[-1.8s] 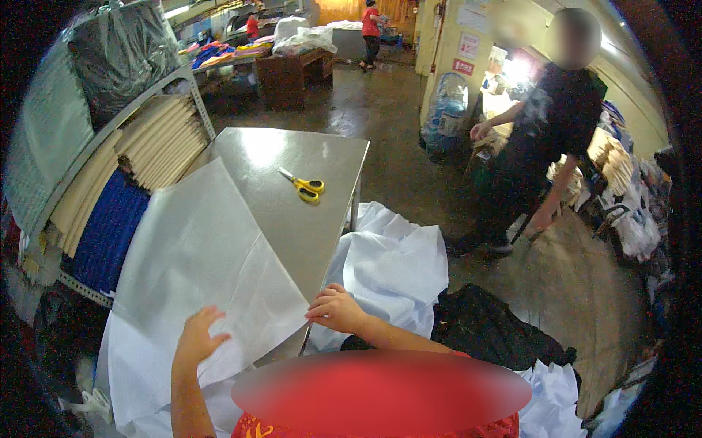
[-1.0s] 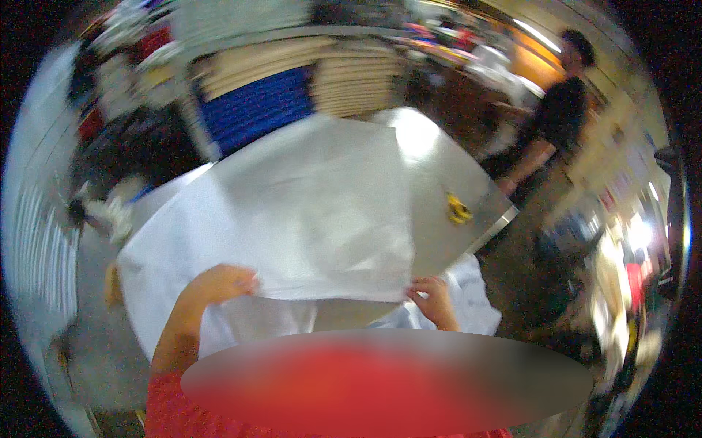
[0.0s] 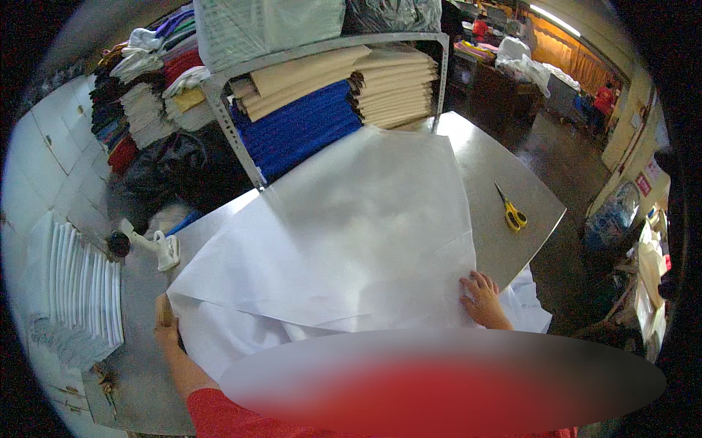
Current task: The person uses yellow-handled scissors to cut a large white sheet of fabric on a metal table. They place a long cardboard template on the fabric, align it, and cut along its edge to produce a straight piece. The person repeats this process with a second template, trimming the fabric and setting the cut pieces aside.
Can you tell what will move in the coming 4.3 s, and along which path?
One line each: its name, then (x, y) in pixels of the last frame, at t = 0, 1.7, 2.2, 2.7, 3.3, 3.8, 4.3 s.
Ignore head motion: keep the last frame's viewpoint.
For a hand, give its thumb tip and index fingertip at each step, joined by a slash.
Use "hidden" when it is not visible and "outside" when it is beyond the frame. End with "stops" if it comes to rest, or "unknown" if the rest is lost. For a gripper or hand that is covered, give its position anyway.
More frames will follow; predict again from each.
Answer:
large white fabric sheet: (329, 252) (354, 261) (354, 261) (354, 261) (338, 261) (330, 243) (330, 243)
long brown cardboard template: (163, 310) hidden (473, 237) (436, 240) (424, 244) (425, 239) (435, 224)
right hand: (463, 300)/(464, 280) (472, 297)/(473, 281) (474, 295)/(471, 278) (459, 286)/(472, 263) (458, 325)/(465, 313) (505, 266)/(508, 260) (503, 221)/(510, 211)

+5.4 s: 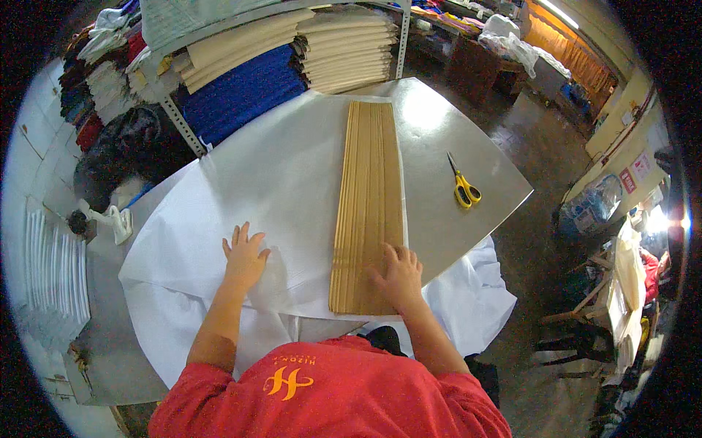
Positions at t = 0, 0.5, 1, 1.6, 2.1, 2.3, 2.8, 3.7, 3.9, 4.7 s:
yellow-handled scissors: (463, 186) (463, 186) (463, 186) (463, 186) (463, 186) (463, 186) (463, 186) (441, 236) (444, 263) (444, 311)
left hand: (266, 254)/(261, 236) (261, 265)/(252, 241) (265, 267)/(256, 241) (342, 254)/(343, 226) (341, 254)/(343, 226) (340, 255)/(342, 226) (350, 269)/(361, 237) (373, 321)/(390, 289) (375, 320)/(390, 288) (377, 316)/(393, 288)
right hand: (372, 270)/(386, 246) (377, 277)/(392, 253) (373, 277)/(388, 253) (372, 277)/(386, 252) (372, 276)/(386, 251) (373, 275)/(387, 251) (435, 221)/(449, 205) (445, 252)/(453, 236) (441, 273)/(449, 259) (425, 322)/(441, 302)

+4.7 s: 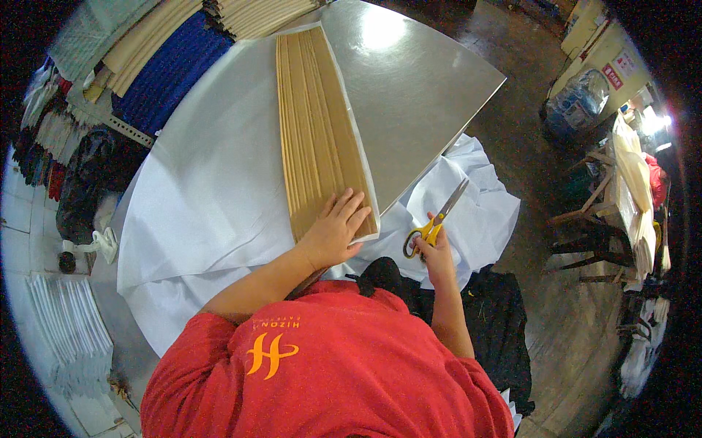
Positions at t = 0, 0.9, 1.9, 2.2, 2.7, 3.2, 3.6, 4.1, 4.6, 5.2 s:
yellow-handled scissors: (434, 223) (405, 230) (414, 231) (418, 238) (403, 255) (403, 250) (399, 252) (391, 268) (384, 268) (384, 270)
left hand: (359, 244)/(367, 208) (353, 245)/(363, 214) (291, 182)/(275, 162) (293, 182)/(276, 161) (293, 184)/(276, 164) (294, 185)/(276, 164) (338, 238)/(339, 205) (357, 250)/(358, 229) stops
right hand: (416, 240)/(430, 213) (402, 244)/(399, 224) (418, 235)/(406, 223) (415, 252)/(413, 229) (392, 280)/(399, 250) (390, 274)/(397, 246) (390, 275)/(395, 249) (378, 291)/(386, 266) (372, 289)/(378, 267) (374, 288)/(378, 271)

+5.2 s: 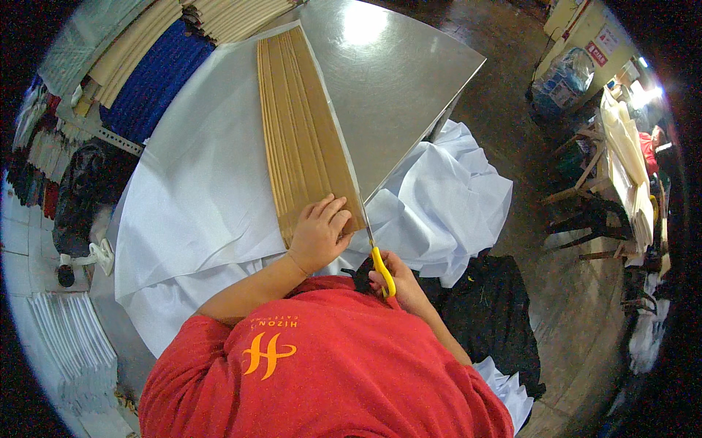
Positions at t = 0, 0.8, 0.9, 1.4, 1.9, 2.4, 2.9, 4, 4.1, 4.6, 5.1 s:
yellow-handled scissors: (376, 254) (377, 253) (378, 252) (374, 240) (376, 237) (374, 230) (374, 223) (370, 207) (370, 207) (369, 205) (367, 197)
right hand: (367, 275)/(370, 257) (368, 274)/(375, 257) (369, 272)/(374, 257) (365, 258)/(371, 245) (366, 255)/(378, 241) (363, 246)/(376, 235) (366, 240)/(376, 232) (361, 221)/(375, 218) (360, 219)/(373, 217) (360, 220)/(373, 216) (359, 207)/(370, 206)

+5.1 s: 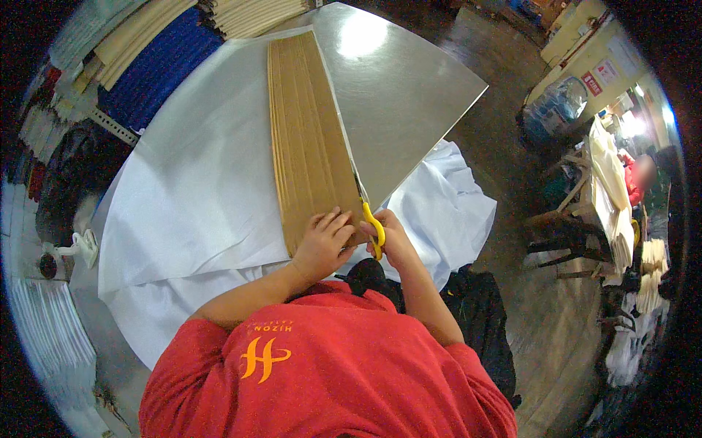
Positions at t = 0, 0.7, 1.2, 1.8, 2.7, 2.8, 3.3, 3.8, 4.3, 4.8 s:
yellow-handled scissors: (367, 211) (385, 227) (412, 231) (375, 225) (373, 230) (376, 228) (383, 245) (362, 217) (360, 210) (361, 209)
left hand: (352, 247)/(349, 228) (353, 250)/(353, 226) (333, 254)/(330, 217) (340, 248)/(337, 210) (335, 250)/(336, 211) stops
right hand: (360, 221)/(369, 220) (378, 241)/(384, 233) (403, 246)/(409, 233) (373, 241)/(373, 222) (373, 244)/(372, 230) (374, 241)/(375, 227) (386, 255)/(381, 242) (361, 227)/(360, 216) (360, 221)/(360, 211) (360, 220)/(360, 210)

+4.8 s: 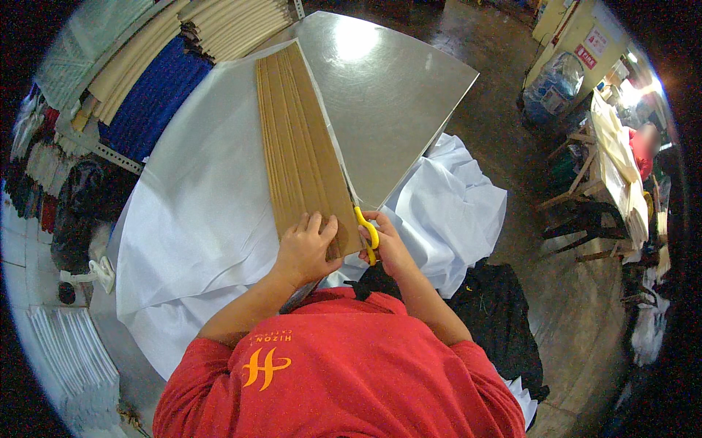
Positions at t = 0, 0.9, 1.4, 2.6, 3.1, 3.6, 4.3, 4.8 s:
yellow-handled scissors: (360, 215) (360, 214) (360, 214) (358, 202) (358, 200) (355, 194) (353, 183) (352, 187)
right hand: (359, 226)/(360, 216) (357, 224)/(359, 215) (357, 227)/(360, 215) (355, 210)/(357, 204) (356, 209)/(358, 202) (351, 203)/(354, 197) (351, 189)/(354, 184) (352, 196)/(354, 190)

